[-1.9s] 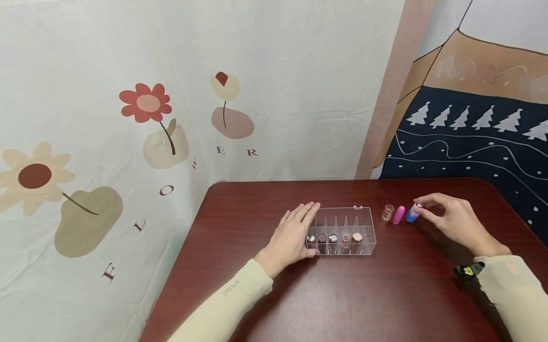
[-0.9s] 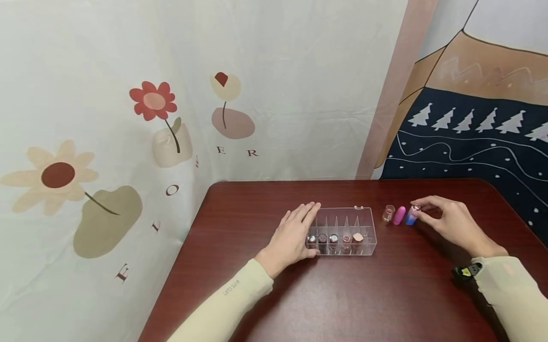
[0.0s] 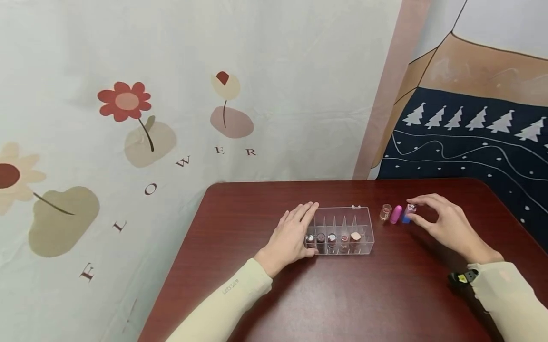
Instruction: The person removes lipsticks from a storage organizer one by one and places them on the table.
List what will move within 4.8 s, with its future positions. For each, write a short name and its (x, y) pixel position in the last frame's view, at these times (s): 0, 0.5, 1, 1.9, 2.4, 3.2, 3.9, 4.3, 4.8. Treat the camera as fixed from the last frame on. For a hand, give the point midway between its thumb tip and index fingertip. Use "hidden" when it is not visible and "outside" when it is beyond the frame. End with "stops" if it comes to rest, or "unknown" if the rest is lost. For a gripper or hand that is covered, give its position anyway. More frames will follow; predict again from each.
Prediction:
right hand: (403, 211) (396, 215) (387, 219) (368, 227) (358, 233) (346, 240) stops

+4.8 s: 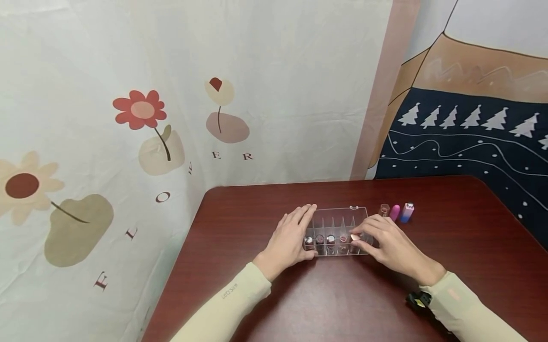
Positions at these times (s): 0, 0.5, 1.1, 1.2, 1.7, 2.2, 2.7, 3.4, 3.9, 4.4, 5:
brown lipstick with rose-gold top: (354, 242) (354, 242) (354, 237) (355, 236) (360, 231) (370, 225) (386, 221) (402, 216) (411, 216) (418, 215) (419, 215)
right hand: (346, 241) (347, 239) (351, 235) (351, 234) (356, 227) (366, 220) (380, 215) (397, 210) (409, 210) (415, 209) (417, 209)

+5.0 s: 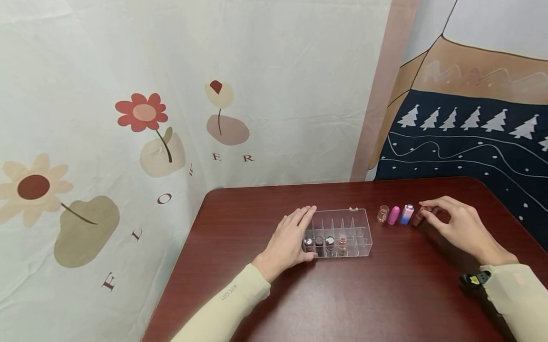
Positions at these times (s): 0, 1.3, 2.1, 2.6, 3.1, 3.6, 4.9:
right hand: (416, 210) (415, 209) (415, 208) (415, 207) (415, 205) (409, 205) (373, 221)

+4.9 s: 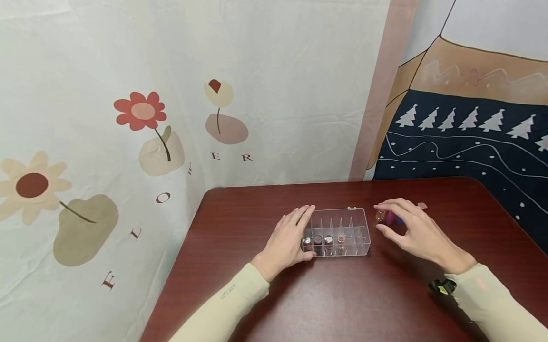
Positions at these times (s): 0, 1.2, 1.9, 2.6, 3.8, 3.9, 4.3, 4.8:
clear pink lipstick: (340, 244) (340, 244) (340, 244) (342, 244) (343, 238) (344, 236) (351, 229) (365, 220)
right hand: (371, 220) (342, 233) (333, 238) (330, 242) (336, 233) (338, 230) (347, 224) (360, 218)

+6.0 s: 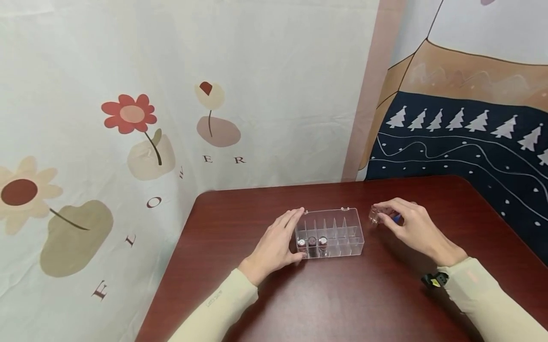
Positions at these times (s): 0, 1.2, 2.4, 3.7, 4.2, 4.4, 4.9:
right hand: (370, 214) (370, 222) (372, 219) (332, 232) (321, 237) (317, 239) (312, 243)

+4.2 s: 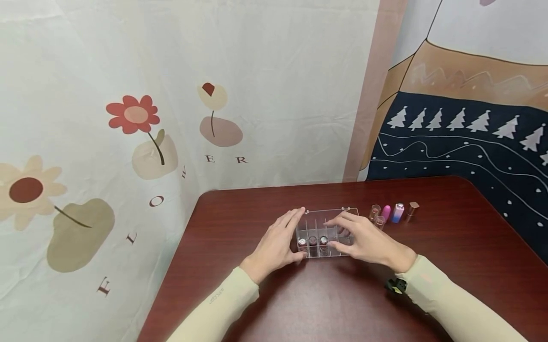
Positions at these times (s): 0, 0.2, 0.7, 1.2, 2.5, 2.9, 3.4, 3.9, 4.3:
dark lipstick with silver top: (324, 245) (324, 245) (324, 245) (323, 245) (324, 244) (324, 240) (329, 234) (342, 228) (356, 223)
right hand: (321, 237) (317, 238) (313, 242) (314, 243) (314, 240) (316, 235) (322, 228) (336, 219) (352, 212)

